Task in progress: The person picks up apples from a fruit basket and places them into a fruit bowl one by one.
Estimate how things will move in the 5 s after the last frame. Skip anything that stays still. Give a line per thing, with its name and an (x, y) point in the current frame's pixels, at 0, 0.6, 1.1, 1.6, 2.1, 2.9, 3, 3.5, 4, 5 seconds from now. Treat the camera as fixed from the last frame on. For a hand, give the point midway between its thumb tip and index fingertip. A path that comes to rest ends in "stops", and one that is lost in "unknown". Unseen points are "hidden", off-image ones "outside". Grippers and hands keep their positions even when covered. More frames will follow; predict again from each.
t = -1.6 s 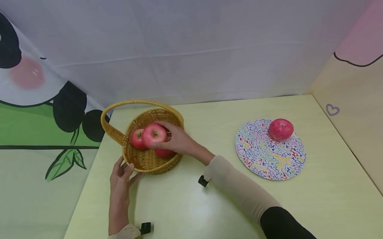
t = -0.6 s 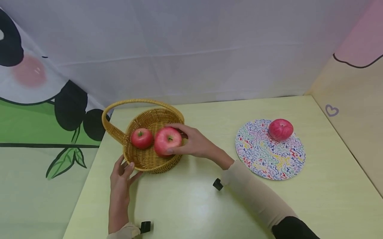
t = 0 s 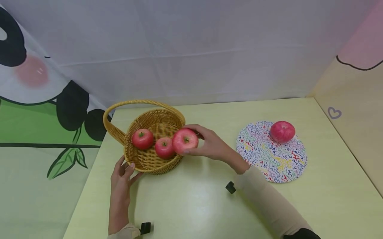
red apple: (186, 142) (199, 140) (212, 135) (229, 131) (241, 130) (253, 129) (254, 130) (256, 133) stops
right hand: (178, 140) (193, 138) (206, 133) (224, 129) (236, 127) (248, 126) (248, 126) (252, 128) stops

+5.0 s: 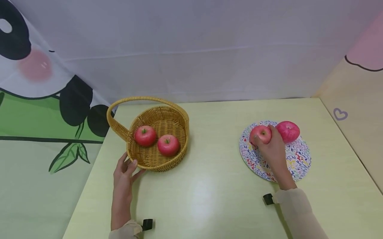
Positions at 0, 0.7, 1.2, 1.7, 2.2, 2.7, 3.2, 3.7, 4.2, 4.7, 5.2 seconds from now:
right hand: (256, 130) (256, 125) (257, 123) (242, 130) (225, 138) (212, 137) (200, 136) (186, 139) (174, 141) (164, 141) (160, 137)

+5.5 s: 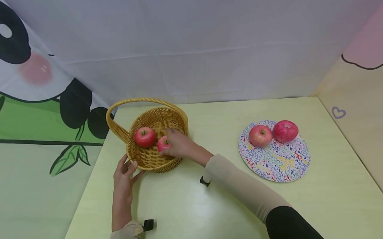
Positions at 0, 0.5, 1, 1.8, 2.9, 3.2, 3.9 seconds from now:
red apple: (168, 146) (167, 146) (167, 146) (165, 144) (161, 142) (161, 142) (175, 144)
right hand: (158, 139) (160, 145) (160, 148) (157, 143) (155, 141) (155, 142) (168, 145)

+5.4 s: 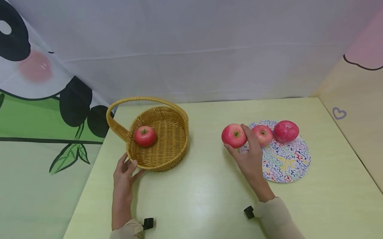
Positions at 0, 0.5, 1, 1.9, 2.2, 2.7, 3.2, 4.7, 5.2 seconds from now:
red apple: (235, 135) (254, 137) (277, 138) (301, 147) (299, 150) (294, 152) stops
right hand: (228, 135) (248, 136) (271, 136) (296, 143) (295, 145) (290, 147) (290, 148) (293, 140) (284, 134)

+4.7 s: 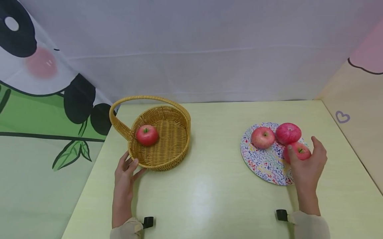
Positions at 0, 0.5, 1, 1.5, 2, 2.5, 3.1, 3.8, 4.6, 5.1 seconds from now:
right hand: (295, 142) (287, 136) (271, 137) (259, 137) (246, 138) (229, 136) (207, 134) (184, 133) (168, 131) (159, 129)

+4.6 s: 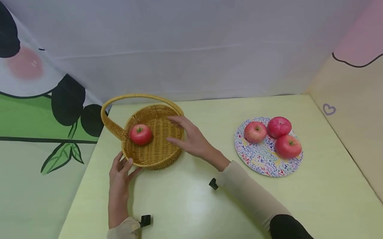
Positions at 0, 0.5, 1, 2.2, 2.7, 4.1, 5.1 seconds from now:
right hand: (162, 129) (153, 127) (143, 128) (138, 130) (136, 131) (132, 135) (135, 132)

